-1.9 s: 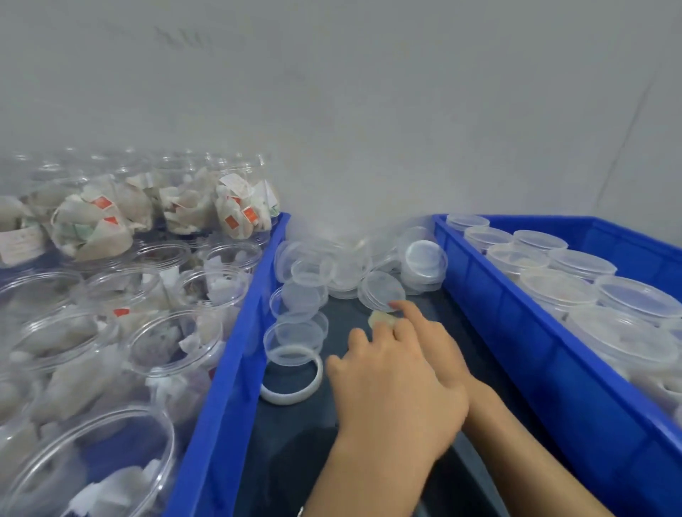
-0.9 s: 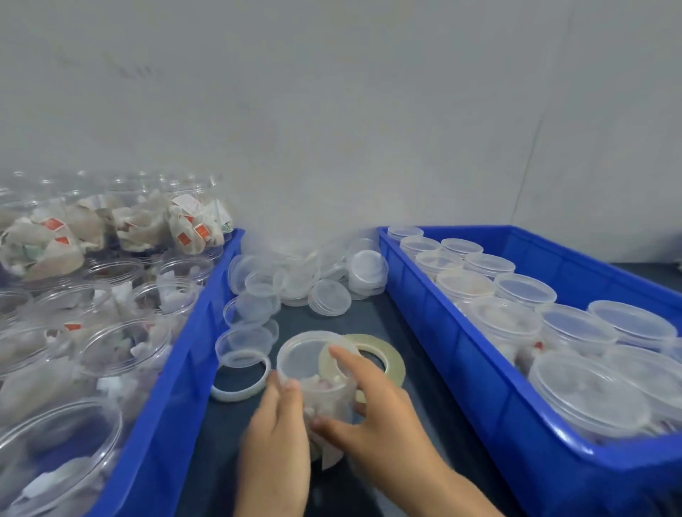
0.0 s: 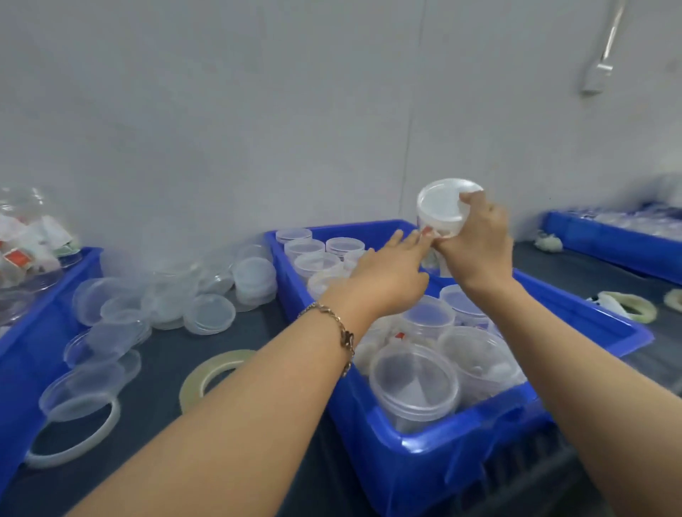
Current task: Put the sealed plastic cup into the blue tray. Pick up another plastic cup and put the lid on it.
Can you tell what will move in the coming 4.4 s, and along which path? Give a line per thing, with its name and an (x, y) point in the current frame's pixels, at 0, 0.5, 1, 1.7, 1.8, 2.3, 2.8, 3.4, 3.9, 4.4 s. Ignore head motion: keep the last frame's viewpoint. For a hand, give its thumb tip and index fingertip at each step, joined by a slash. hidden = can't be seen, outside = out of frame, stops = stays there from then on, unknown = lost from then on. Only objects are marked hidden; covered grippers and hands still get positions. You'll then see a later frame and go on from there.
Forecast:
clear lidded plastic cup of tea bags: (448, 226) (428, 278) (433, 281) hidden hidden hidden hidden hidden hidden hidden
clear plastic cup of red-tagged tea bags: (17, 248) (17, 248) (17, 248) (17, 248) (17, 248) (17, 248) (2, 232) (52, 260) (136, 401) (146, 388)
left hand: (415, 269)/(429, 224) (415, 298)/(407, 274) (354, 285)/(354, 261) outside outside outside outside/(8, 246) (93, 264)/(47, 272) (175, 397)/(109, 410) (169, 397)/(99, 396)
right hand: (427, 228)/(461, 195) (418, 283)/(441, 272) (350, 260)/(358, 241) outside outside outside outside/(40, 237) (82, 298)/(79, 253) (149, 435)/(150, 422) (193, 409)/(179, 394)

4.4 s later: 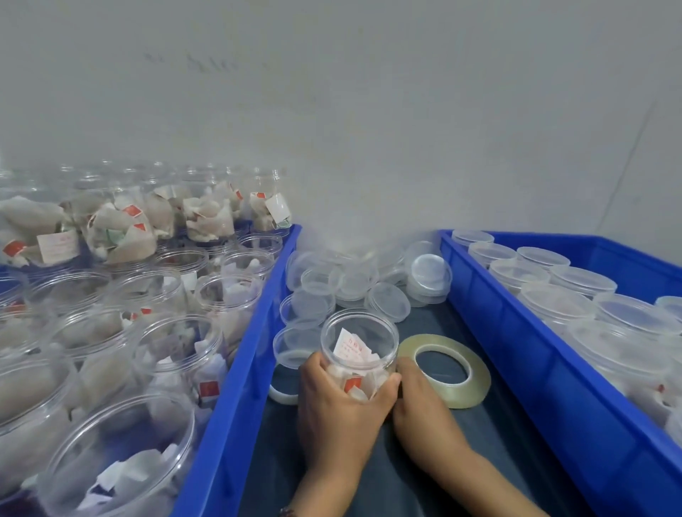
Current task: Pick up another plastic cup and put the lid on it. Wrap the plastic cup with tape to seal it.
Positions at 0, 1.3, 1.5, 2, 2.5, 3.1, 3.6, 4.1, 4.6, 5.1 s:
translucent round plastic lid: (388, 302) (379, 294) (415, 270) (372, 319) (351, 326) (358, 325) (362, 331) (365, 336) (362, 339) (366, 335)
left hand: (398, 378)/(328, 356) (405, 379)/(342, 341) (404, 377)/(340, 340) (403, 378)/(342, 340) (403, 376)/(360, 321) (368, 359)/(370, 345) (401, 390)/(370, 342) (403, 388)/(360, 330) (397, 372)/(365, 330) (398, 398)/(333, 333)
right hand: (395, 393)/(381, 375) (392, 299)/(391, 304) (460, 241)/(452, 240) (360, 293)/(347, 291) (319, 343)/(303, 316) (324, 328)/(341, 307) (326, 343)/(322, 313) (315, 317)/(324, 302) (342, 297)/(333, 288) (409, 369)/(412, 345)

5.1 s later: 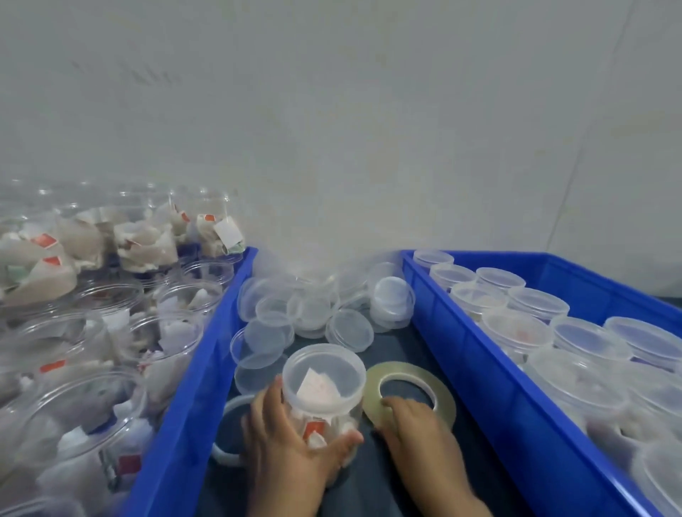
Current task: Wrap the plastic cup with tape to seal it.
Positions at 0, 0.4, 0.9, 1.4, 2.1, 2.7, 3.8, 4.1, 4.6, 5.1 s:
yellowish roll of clear tape: (409, 397) (404, 418) (389, 436) (412, 423) (423, 373) (417, 369) (402, 379) (398, 382) (398, 383) (401, 377)
clear plastic cup of red-tagged tea bags: (323, 407) (319, 385) (319, 392) stops
translucent round plastic lid: (324, 376) (320, 356) stops
left hand: (360, 446)/(287, 374) (345, 432)/(339, 424) (365, 450)/(367, 447) (391, 480)/(373, 494) (293, 381)/(286, 394) (287, 384)/(283, 399) (292, 386)/(290, 391) (294, 385)/(288, 384) (294, 380)/(296, 391) (302, 379)/(287, 374)
right hand: (372, 409)/(374, 381) (390, 431)/(388, 405) (401, 416)/(395, 410) (399, 400)/(391, 399) (396, 392)/(432, 317) (383, 381)/(437, 318) (381, 377)/(426, 327) (380, 379)/(424, 330) (379, 383)/(423, 330) (377, 378)/(421, 336)

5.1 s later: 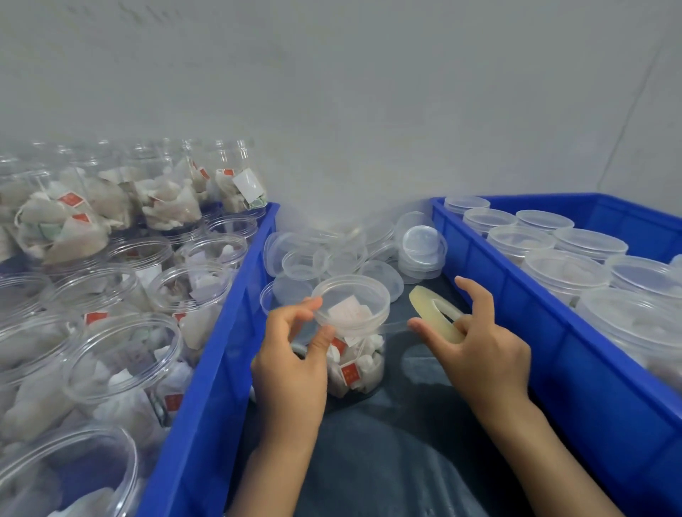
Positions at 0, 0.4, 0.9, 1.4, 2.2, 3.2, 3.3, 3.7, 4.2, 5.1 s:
yellowish roll of clear tape: (441, 316) (443, 315) (471, 295) (445, 304) (432, 307) (439, 321) (437, 316) (446, 299) (437, 303) (410, 321)
clear plastic cup of red-tagged tea bags: (352, 339) (352, 339) (351, 351) (385, 372) (408, 382) (365, 366) (369, 368) (354, 356) (394, 365) (360, 370)
translucent round plastic lid: (351, 301) (351, 301) (361, 297) (393, 301) (422, 329) (370, 303) (374, 305) (361, 297) (399, 297) (361, 309)
left hand: (333, 325)/(318, 318) (332, 312)/(304, 277) (389, 363)/(320, 306) (402, 388)/(373, 325) (416, 402)/(369, 307) (408, 372)/(340, 290) (411, 374)/(343, 291) (404, 361)/(317, 278) (426, 381)/(410, 298) (338, 305)/(320, 298)
right hand: (412, 321)/(457, 280) (423, 317)/(459, 280) (421, 339)/(466, 283) (434, 325)/(458, 294) (418, 335)/(437, 281) (454, 323)/(453, 321) (463, 318)/(463, 321) (485, 316)/(478, 314) (468, 329)/(468, 333) (411, 322)/(419, 326)

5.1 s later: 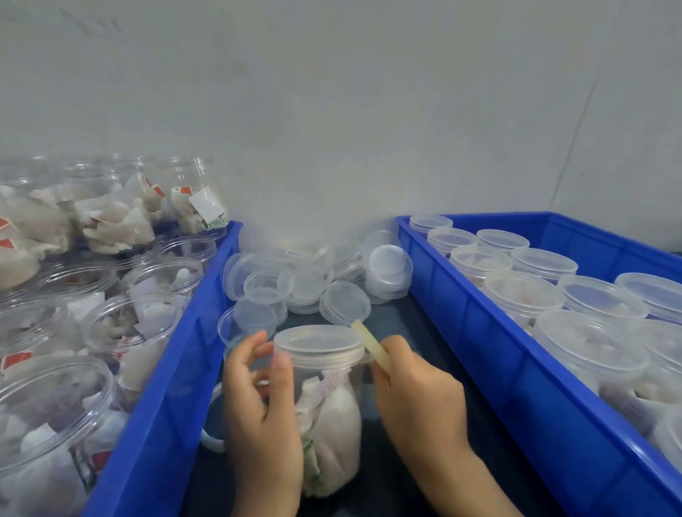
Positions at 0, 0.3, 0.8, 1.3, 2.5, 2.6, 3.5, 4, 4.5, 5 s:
yellowish roll of clear tape: (374, 349) (366, 353) (383, 326) (382, 325) (395, 349) (392, 351) (377, 340) (378, 340) (379, 344) (395, 327)
clear plastic cup of red-tagged tea bags: (318, 410) (309, 397) (297, 400) (343, 417) (305, 411) (308, 410) (325, 388) (319, 395) (321, 404) (320, 407)
translucent round plastic lid: (319, 343) (306, 337) (294, 337) (351, 356) (304, 359) (306, 358) (316, 353) stops
left hand: (294, 339)/(275, 331) (333, 353)/(262, 316) (347, 367)/(258, 318) (385, 426)/(340, 332) (351, 386)/(289, 334) (352, 393)/(291, 337) (375, 348)/(322, 302) (369, 350)/(334, 332) (361, 356)/(332, 328) (362, 353)/(332, 326)
right hand: (374, 350)/(383, 354) (353, 379)/(365, 360) (401, 382)/(377, 338) (392, 362)/(383, 342) (362, 362)/(365, 313) (362, 363)/(362, 317) (354, 356)/(354, 304) (351, 349)/(352, 295) (355, 353)/(364, 359) (359, 355)/(369, 358)

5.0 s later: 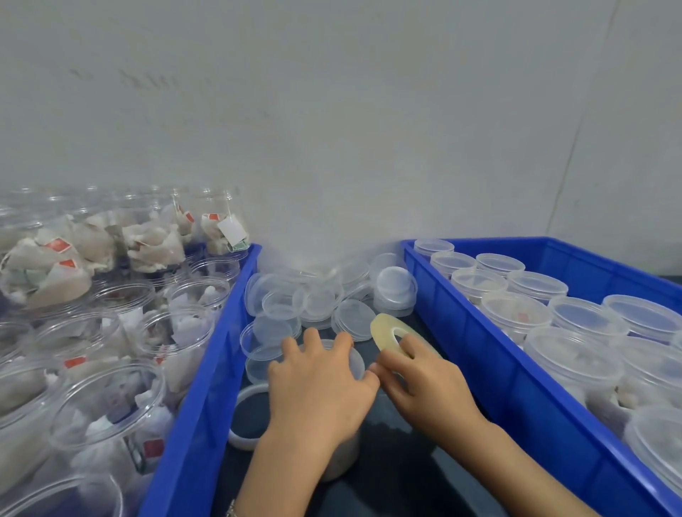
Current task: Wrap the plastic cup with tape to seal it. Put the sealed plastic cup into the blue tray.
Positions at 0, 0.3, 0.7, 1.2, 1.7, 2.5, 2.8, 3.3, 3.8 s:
yellowish roll of clear tape: (401, 341) (385, 337) (393, 349) (403, 363) (411, 376) (410, 387) stops
clear plastic cup of red-tagged tea bags: (335, 410) (332, 407) (330, 406) hidden hidden (337, 420) (340, 428) (546, 253) (631, 212)
translucent round plastic lid: (328, 362) (325, 361) (323, 361) hidden hidden (331, 388) (338, 385) (558, 208) (638, 185)
left hand: (371, 362)/(345, 339) (363, 357)/(334, 345) (355, 358)/(333, 350) (375, 372)/(361, 347) (368, 327)/(357, 336) (305, 382)/(328, 365) (292, 374)/(304, 393) (523, 196)/(483, 173) (565, 253)/(611, 183)
right hand: (369, 364)/(378, 368) (362, 350)/(369, 362) (356, 335)/(357, 350) (343, 334)/(338, 302) (361, 385)/(363, 369) (362, 367)/(338, 349) (320, 430)/(333, 358) (536, 235)/(575, 178) (600, 213)/(653, 171)

